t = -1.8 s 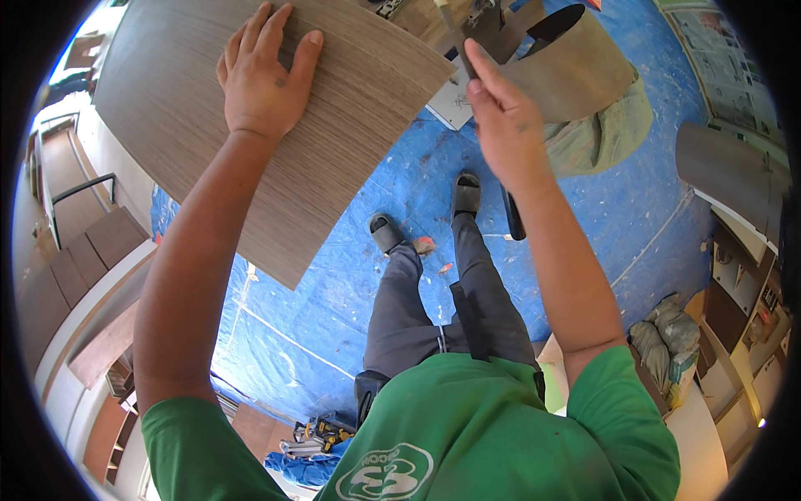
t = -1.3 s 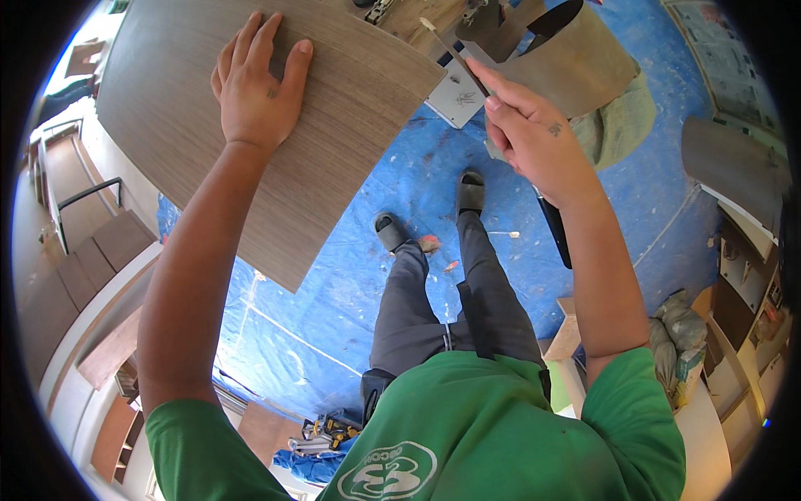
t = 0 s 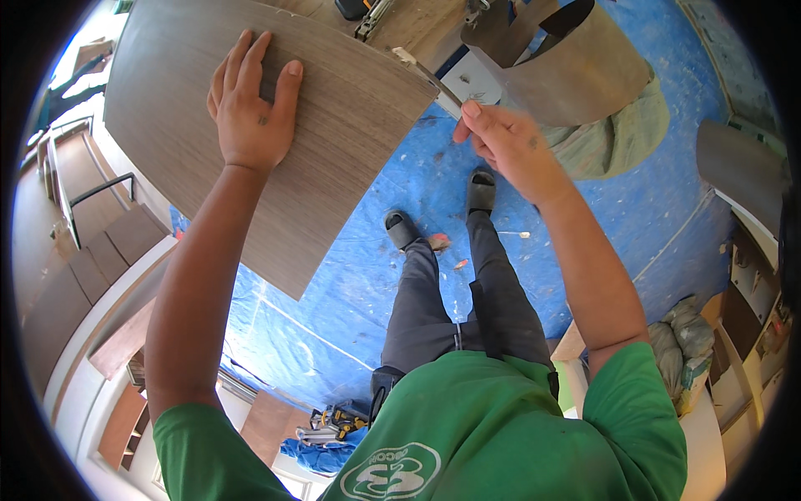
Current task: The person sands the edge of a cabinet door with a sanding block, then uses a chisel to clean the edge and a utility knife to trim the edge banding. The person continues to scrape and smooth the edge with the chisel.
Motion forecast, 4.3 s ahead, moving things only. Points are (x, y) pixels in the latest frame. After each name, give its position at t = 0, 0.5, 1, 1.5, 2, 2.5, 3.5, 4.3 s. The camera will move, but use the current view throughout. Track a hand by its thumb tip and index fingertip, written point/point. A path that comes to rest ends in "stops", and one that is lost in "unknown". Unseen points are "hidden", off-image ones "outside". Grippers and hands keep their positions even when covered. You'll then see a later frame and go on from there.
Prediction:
flat metal file with black handle and taped tip: (471, 115) (453, 115) (449, 110) (429, 114) (440, 99) (473, 91) outside outside
left hand: (294, 64)/(266, 35) (291, 68)/(264, 36) (279, 72)/(257, 42) (281, 74)/(255, 43) (282, 77)/(255, 45) (285, 78)/(258, 46) (310, 77)/(275, 41) outside
right hand: (464, 106)/(460, 143) (443, 118)/(452, 153) (453, 96)/(461, 140) (431, 109)/(447, 145) (425, 93)/(431, 125) (461, 94)/(453, 103) outside outside

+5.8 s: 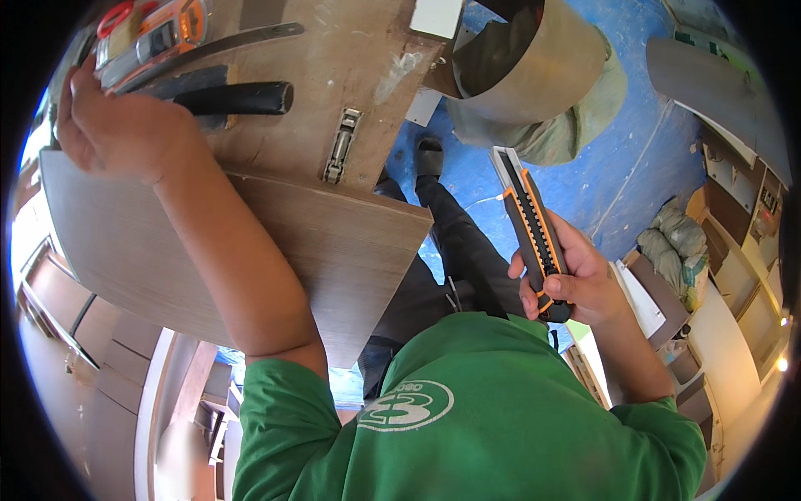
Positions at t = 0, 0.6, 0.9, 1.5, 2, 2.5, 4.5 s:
orange and black utility knife: (532, 232) (518, 228) (495, 225) (482, 231) (479, 235) (478, 238) (469, 234)
left hand: (79, 84)/(77, 69) (89, 75)/(90, 55) (92, 73)/(104, 49) (87, 77)/(106, 42) (90, 73)/(103, 48) (91, 72)/(104, 40) (83, 71)/(102, 41)
right hand: (555, 285)/(522, 205) (539, 255)/(512, 218) (510, 243)/(488, 223) (481, 244)/(470, 219) (479, 248)/(468, 225) (478, 250)/(467, 229) (466, 244)/(457, 233)

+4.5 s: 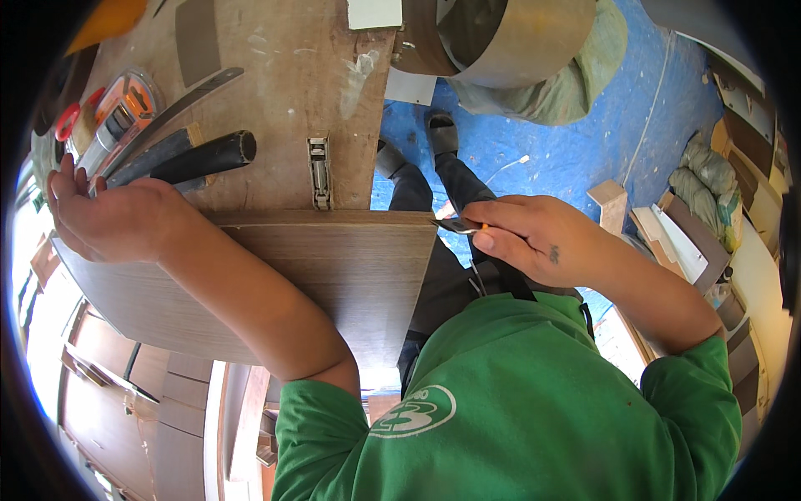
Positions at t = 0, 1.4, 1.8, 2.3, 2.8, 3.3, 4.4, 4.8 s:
orange and black utility knife: (482, 228) (483, 237) (489, 213) (506, 223) (433, 25) (240, 68) outside outside
left hand: (57, 189)/(64, 151) (56, 187)/(66, 155) (60, 187)/(69, 150) (66, 183)/(68, 154) (70, 192)/(64, 187) (99, 109)/(106, 107) (59, 239)/(65, 199) (64, 212)/(72, 186)
right hand: (478, 243)/(471, 226) (473, 266)/(432, 223) (475, 248)/(441, 206) (495, 232)/(462, 222) (380, 16)/(380, 32) (216, 110)/(246, 81) (241, 18)/outside (242, 11)/outside

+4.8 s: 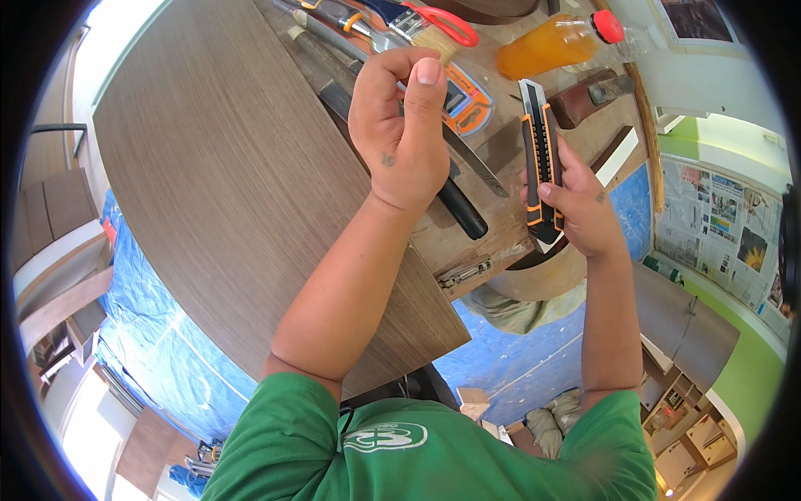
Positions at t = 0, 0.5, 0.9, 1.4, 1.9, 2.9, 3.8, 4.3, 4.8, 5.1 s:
flat metal file with black handle and taped tip: (348, 110) (348, 110) (348, 110) (502, 295) (568, 392) (476, 350) (481, 353) (499, 369) (472, 359) (464, 377)
orange and black utility knife: (541, 163) (527, 147) (530, 137) (546, 206) hidden hidden hidden hidden hidden hidden
left hand: (427, 64)/(431, 64) (450, 69)/(445, 78) (459, 84)/(453, 83) (422, 33)/(438, 44) (454, 69)/(448, 59) (343, 280)/(349, 226) (339, 278)/(348, 225) (345, 280)/(351, 227) (348, 272)/(360, 225) (344, 270)/(355, 222)
right hand: (539, 189)/(534, 130) (520, 172)/(536, 125) (529, 154)/(541, 117) (453, 202)/(453, 154) (508, 388)/(516, 370) (466, 348)/(464, 322) (467, 351)/(472, 328) (477, 361)/(490, 339) (460, 345)/(470, 329) (451, 359)/(463, 350)

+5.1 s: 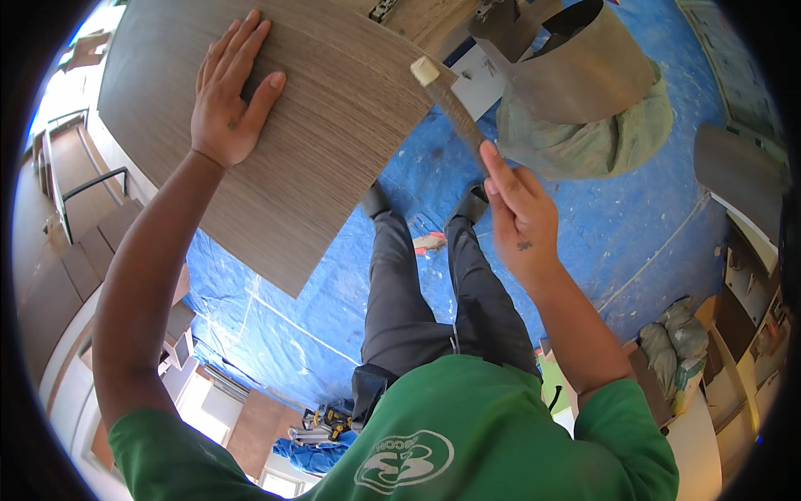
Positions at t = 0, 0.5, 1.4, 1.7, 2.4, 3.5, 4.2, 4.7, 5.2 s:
flat metal file with black handle and taped tip: (482, 153) (470, 167) (457, 164) (475, 103) (471, 185) (449, 205) (462, 122) (427, 158) (433, 141)
right hand: (490, 176)/(484, 132) (472, 188)/(468, 146) (460, 178)/(458, 139) (469, 129)/(466, 83) (459, 197)/(465, 212) (444, 192)/(459, 216) (456, 117)/(454, 152) (417, 171)/(424, 197) (422, 153)/(427, 182)

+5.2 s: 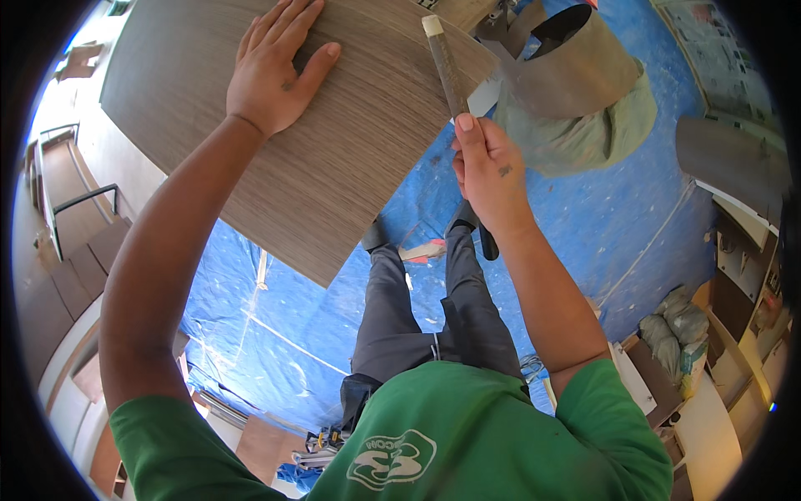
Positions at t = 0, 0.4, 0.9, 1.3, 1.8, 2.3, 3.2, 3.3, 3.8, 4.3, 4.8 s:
flat metal file with black handle and taped tip: (463, 125) (453, 135) (451, 135) (506, 108) (555, 198) (467, 202) (439, 195) (467, 148) (468, 159) (462, 160) (430, 187)
left hand: (335, 45)/outside (334, 44)/outside (333, 46)/(319, 2) (333, 46)/(319, 2) (436, 143)/(442, 80) (388, 245)/(395, 199) (258, 84)/(242, 41) (266, 62)/(247, 25) unknown
right hand: (454, 136)/(457, 165) (447, 146)/(450, 174) (442, 149)/(446, 176) (501, 83)/(489, 112) (554, 188)/(554, 158) (466, 229)/(462, 190) (445, 206)/(435, 166) (465, 165)/(460, 120) (453, 179)/(449, 139) (457, 171)/(455, 131) (429, 203)/(419, 165)

